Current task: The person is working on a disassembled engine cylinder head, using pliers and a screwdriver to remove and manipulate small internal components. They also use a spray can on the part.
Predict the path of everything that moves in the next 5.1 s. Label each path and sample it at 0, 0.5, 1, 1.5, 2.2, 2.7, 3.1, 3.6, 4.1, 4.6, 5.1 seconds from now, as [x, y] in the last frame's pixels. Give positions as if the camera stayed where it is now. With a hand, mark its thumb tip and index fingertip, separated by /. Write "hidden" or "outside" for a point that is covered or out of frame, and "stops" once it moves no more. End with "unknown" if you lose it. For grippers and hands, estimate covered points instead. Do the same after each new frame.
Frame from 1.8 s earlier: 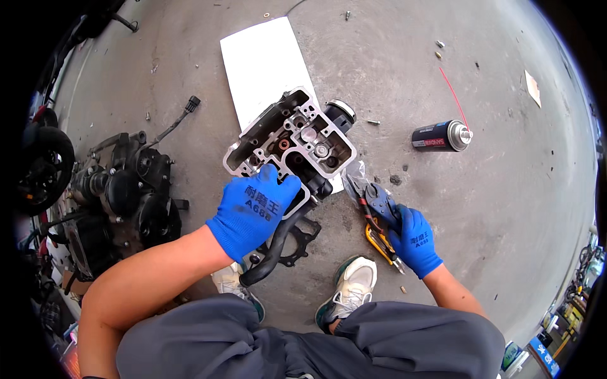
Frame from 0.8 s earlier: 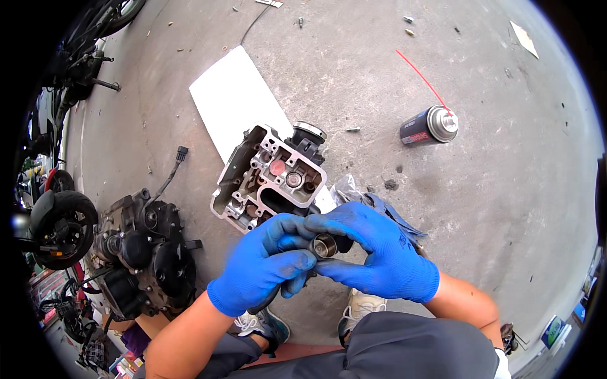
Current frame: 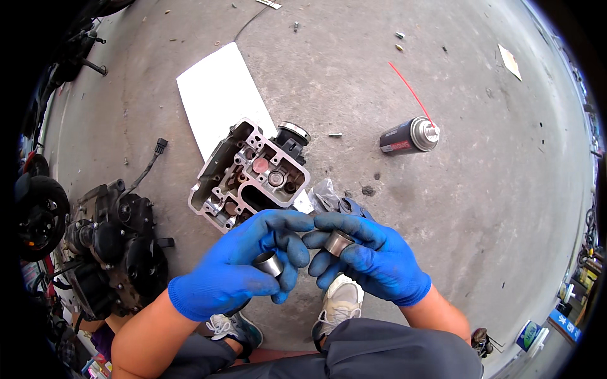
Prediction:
metal valve tappet bucket: [338, 244] [345, 246] [360, 254] [329, 219] [294, 179] [376, 206] hidden hidden hidden hidden [404, 236]
metal valve tappet bucket: [268, 264] [294, 264] [306, 269] [229, 208] [207, 155] [197, 162] hidden hidden hidden hidden hidden
small round valve shim: [336, 251] [348, 254] [361, 256] hidden hidden hidden hidden hidden hidden hidden hidden
left hand: [281, 284]/[303, 226] [299, 290]/[312, 230] [314, 294]/[324, 237] [238, 215]/[239, 192] [216, 155]/[208, 142] [204, 155]/[200, 142] [202, 161]/[199, 147] [200, 162]/[198, 148] [200, 150]/[197, 139] [199, 149]/[194, 144] [323, 188]/[317, 208]
right hand: [347, 248]/[317, 219] [356, 250]/[324, 221] [354, 272]/[336, 250] [335, 201]/[327, 180] [304, 188]/[294, 164] [382, 192]/[366, 197] [357, 237]/[349, 234] [359, 227]/[353, 233] [385, 251]/[386, 243] [367, 274]/[371, 260] [402, 245]/[396, 218]

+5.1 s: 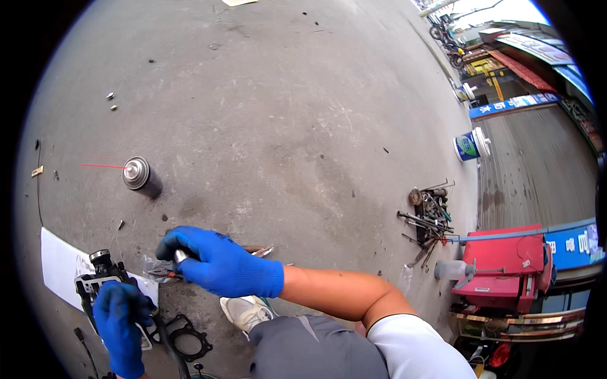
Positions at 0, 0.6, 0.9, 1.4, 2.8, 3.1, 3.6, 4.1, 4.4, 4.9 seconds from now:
metal valve tappet bucket: [180, 257] [280, 280] hidden hidden hidden hidden hidden hidden hidden hidden
green-handled screwdriver: hidden hidden hidden hidden [66, 330] [100, 275] [104, 285] [102, 296] [94, 282] [89, 275]
left hand: [116, 284]/[130, 295] [287, 244]/[294, 257] [189, 201]/[192, 209] [249, 242]/[247, 254] [101, 278]/[94, 262] [111, 308]/[93, 294] [126, 323]/[111, 322] [126, 318]/[110, 316] stops
right hand: [183, 265]/[163, 252] [301, 288]/[303, 234] [382, 250]/[377, 259] [418, 214]/[416, 216] unknown

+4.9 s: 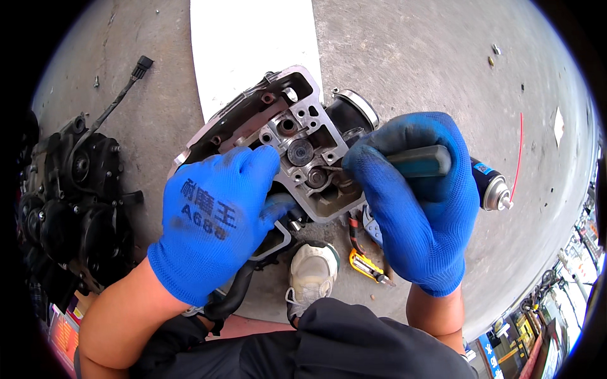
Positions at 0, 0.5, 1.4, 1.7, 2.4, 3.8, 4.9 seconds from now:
green-handled screwdriver: [391, 165] [393, 193] [398, 201] [387, 180] [346, 97] [387, 151] [406, 189]
left hand: [282, 201]/[267, 168] [276, 190]/[264, 166] [277, 186]/[264, 169] [277, 189]/[263, 168] [277, 184]/[270, 160] [275, 189]/[264, 169] [278, 190]/[266, 166]
right hand: [362, 172]/[372, 150] [364, 199]/[384, 171] [381, 203]/[393, 185] [359, 187]/[364, 162] [315, 130]/[325, 107] [347, 166]/[358, 132] [379, 196]/[391, 166]

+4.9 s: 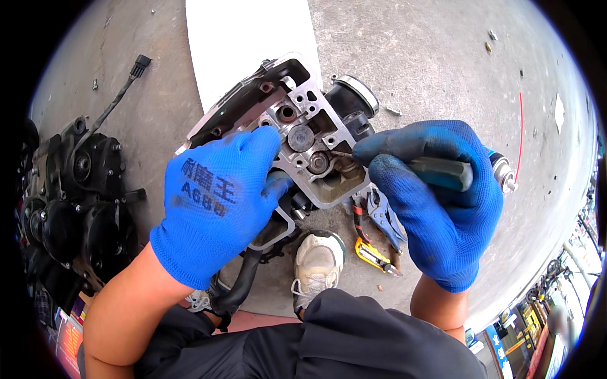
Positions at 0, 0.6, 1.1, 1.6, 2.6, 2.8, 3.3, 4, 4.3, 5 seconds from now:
metal valve tappet bucket: hidden hidden [289, 218] [274, 226] [247, 194] [273, 196] [243, 184] [277, 244] [277, 241] [272, 243]
metal valve tappet bucket: hidden hidden [264, 262] [252, 276] [378, 190] [326, 249] hidden hidden hidden hidden
green-handled screwdriver: [408, 167] [480, 192] [370, 250] [372, 262] [411, 200] [368, 254] [411, 266] [380, 295] [391, 284] [373, 285]
small round valve shim: hidden hidden [289, 219] [273, 225] [246, 194] [271, 196] [240, 188] [270, 240] stops
left hand: [279, 177]/[266, 154] [271, 193]/[269, 153] [242, 151]/[333, 157] [229, 193]/[314, 164] [266, 208]/[286, 169] [286, 223]/[308, 175] [259, 220]/[280, 163] [284, 271]/[299, 225] stops
right hand: [381, 176]/[391, 144] [462, 180]/[459, 169] [316, 253]/[317, 191] [308, 259]/[316, 197] [364, 214]/[379, 168] [324, 274]/[323, 225] [460, 240]/[417, 199] [461, 325]/[429, 240] [492, 316]/[438, 226] [471, 325]/[425, 230]

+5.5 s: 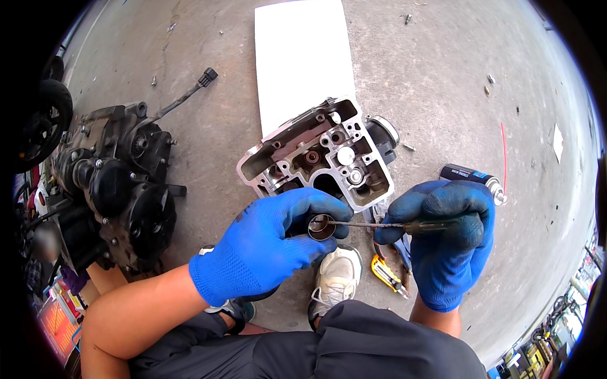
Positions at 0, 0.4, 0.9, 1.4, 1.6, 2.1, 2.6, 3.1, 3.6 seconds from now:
metal valve tappet bucket: [322, 226] [324, 218] [310, 236] [267, 266] [271, 274] hidden hidden hidden hidden
green-handled screwdriver: [405, 226] [473, 231] [339, 246] [367, 255] [374, 255] [332, 262] [355, 251] [371, 258] hidden
small round valve shim: [319, 226] [325, 219] [340, 227] [355, 234] [359, 231] hidden hidden hidden hidden
left hand: [326, 250]/[346, 213] [327, 242]/[350, 202] [305, 250]/[296, 226] [269, 293]/[273, 263] [296, 295]/[304, 276] [302, 266]/[307, 247] [282, 237]/[278, 228] [289, 223]/[290, 213] [297, 221]/[295, 209]
right hand: [471, 231]/[432, 195] [524, 189]/[499, 180] [327, 241]/[298, 208] [356, 255]/[328, 196] [376, 258]/[335, 178] [327, 279]/[298, 198] [342, 251]/[316, 198] [370, 233]/[350, 196] [384, 217]/[365, 180]

